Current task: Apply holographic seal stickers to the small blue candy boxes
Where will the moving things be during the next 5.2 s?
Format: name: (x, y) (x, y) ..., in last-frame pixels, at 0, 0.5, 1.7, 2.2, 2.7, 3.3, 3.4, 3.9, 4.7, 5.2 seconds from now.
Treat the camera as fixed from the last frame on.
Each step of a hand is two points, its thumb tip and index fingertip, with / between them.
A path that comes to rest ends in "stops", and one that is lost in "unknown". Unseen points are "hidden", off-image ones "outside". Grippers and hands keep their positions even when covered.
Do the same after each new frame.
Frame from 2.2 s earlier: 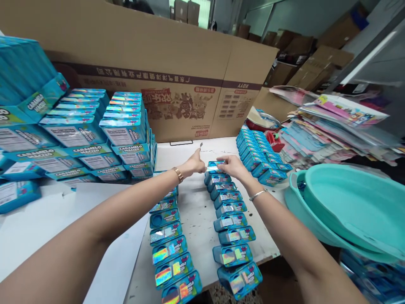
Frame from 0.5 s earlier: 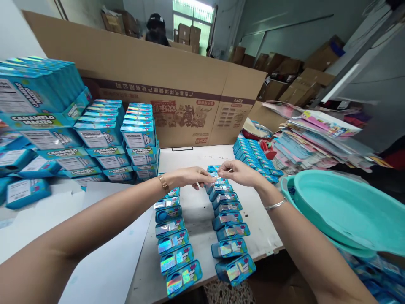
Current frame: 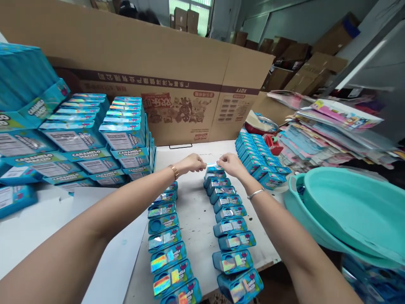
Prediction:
left hand: (208, 168)/(203, 170) (207, 171)/(205, 172) (212, 189)/(214, 177) (211, 188)/(216, 180) (211, 189)/(216, 183) (213, 188)/(215, 178) (213, 186)/(215, 178) (213, 187)/(216, 179) (206, 197)/(216, 183) (218, 190)/(219, 190)
right hand: (218, 162)/(218, 166) (218, 166)/(218, 168) (221, 182)/(217, 182) (220, 181)/(219, 183) (219, 178)/(217, 180) (220, 176)/(216, 174) (219, 176)/(215, 174) (214, 179)/(213, 176) (212, 181)/(212, 173) (222, 179)/(223, 170)

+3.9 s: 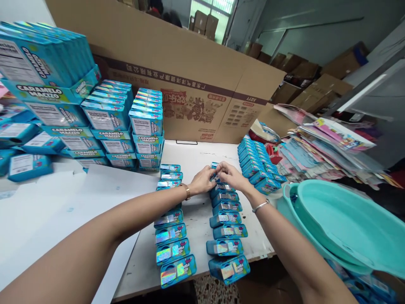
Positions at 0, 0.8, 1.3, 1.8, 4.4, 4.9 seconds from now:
row of blue candy boxes: (169, 220) (169, 220) (169, 220) (169, 220) (181, 198) (177, 191)
row of blue candy boxes: (226, 211) (226, 211) (226, 211) (226, 211) (214, 193) (210, 186)
holographic seal sticker: (216, 177) (217, 176) (224, 176) (217, 175) hidden hidden
left hand: (214, 183)/(217, 176) (208, 190)/(218, 179) (223, 181)/(223, 183) (212, 179)/(210, 179) (197, 253)/(169, 197) (158, 168)/(169, 166)
right hand: (217, 175)/(217, 172) (216, 174)/(217, 168) (228, 172)/(229, 166) (221, 174)/(223, 171) (202, 238)/(215, 196) (243, 170)/(233, 164)

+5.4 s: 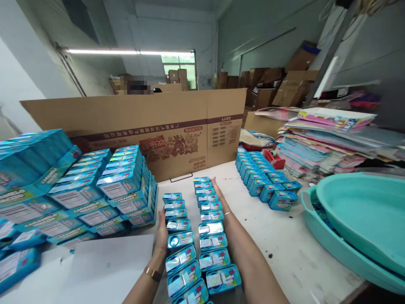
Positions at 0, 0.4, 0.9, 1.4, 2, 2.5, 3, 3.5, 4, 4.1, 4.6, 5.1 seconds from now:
row of blue candy boxes: (180, 240) (179, 249) stops
row of blue candy boxes: (211, 220) (202, 229) stops
row of blue candy boxes: (252, 178) (252, 178) (252, 178) (251, 183) (255, 183) (252, 218) (256, 235) (254, 226) (257, 229) (256, 229) (255, 229) (258, 223)
left hand: (165, 207)/(173, 206) (169, 213)/(167, 202) (247, 156)/(244, 153) (255, 155)/(251, 152) (253, 155)/(246, 159) (269, 181)/(263, 177) (303, 200)/(305, 197) outside/(233, 301) (248, 269)/(223, 254) (248, 266)/(223, 253) (255, 262)/(223, 248) (252, 241)/(222, 231)
right hand: (212, 176)/(203, 183) (225, 184)/(222, 186) (277, 197)/(293, 192) unknown

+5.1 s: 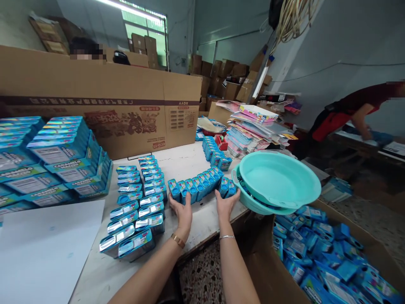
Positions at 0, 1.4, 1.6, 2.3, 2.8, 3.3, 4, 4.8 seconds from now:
row of blue candy boxes: (197, 185) (195, 188) (194, 187) (203, 189) (207, 190) (205, 190) (193, 200) (193, 200)
small blue candy box: (224, 187) (195, 154) stops
left hand: (188, 194)/(168, 192) (188, 207)/(170, 203) (188, 202)/(169, 198) unknown
right hand: (218, 189)/(237, 188) (196, 155)/(202, 150) (205, 157)/(209, 155) (219, 187)/(224, 182) (220, 205)/(236, 189) (215, 206)/(234, 197) (198, 243)/(227, 232) (26, 252)/(39, 222)

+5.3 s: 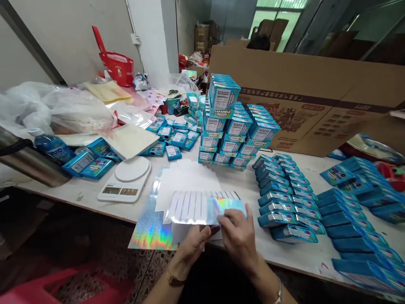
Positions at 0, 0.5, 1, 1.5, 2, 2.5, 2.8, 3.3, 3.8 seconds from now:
left hand: (208, 222)/(214, 212) (222, 210)/(219, 203) (217, 206)/(213, 199) (214, 212)/(215, 210) (217, 213)/(214, 207) (217, 210)/(214, 205) (217, 213)/(216, 209) (218, 209)/(217, 204) (218, 208)/(216, 204)
right hand: (225, 219)/(216, 218) (227, 207)/(220, 198) (226, 204)/(221, 200) (230, 208)/(225, 202) (233, 210)/(230, 202) (234, 209)/(232, 203) (234, 207)/(232, 201) (235, 209)/(234, 200) (235, 211)/(231, 205)

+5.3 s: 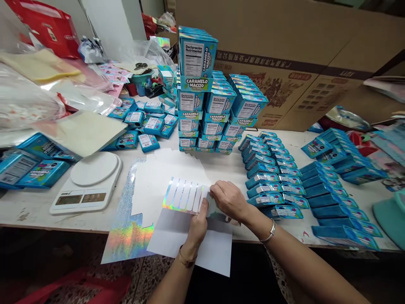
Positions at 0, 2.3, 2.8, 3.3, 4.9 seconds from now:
holographic sticker sheet: (195, 198) hidden hidden (217, 212) (204, 217)
right hand: (211, 191)/(212, 194) (199, 263)/(201, 253) (241, 219)/(234, 196) (251, 228)/(244, 216) (244, 216)/(242, 210)

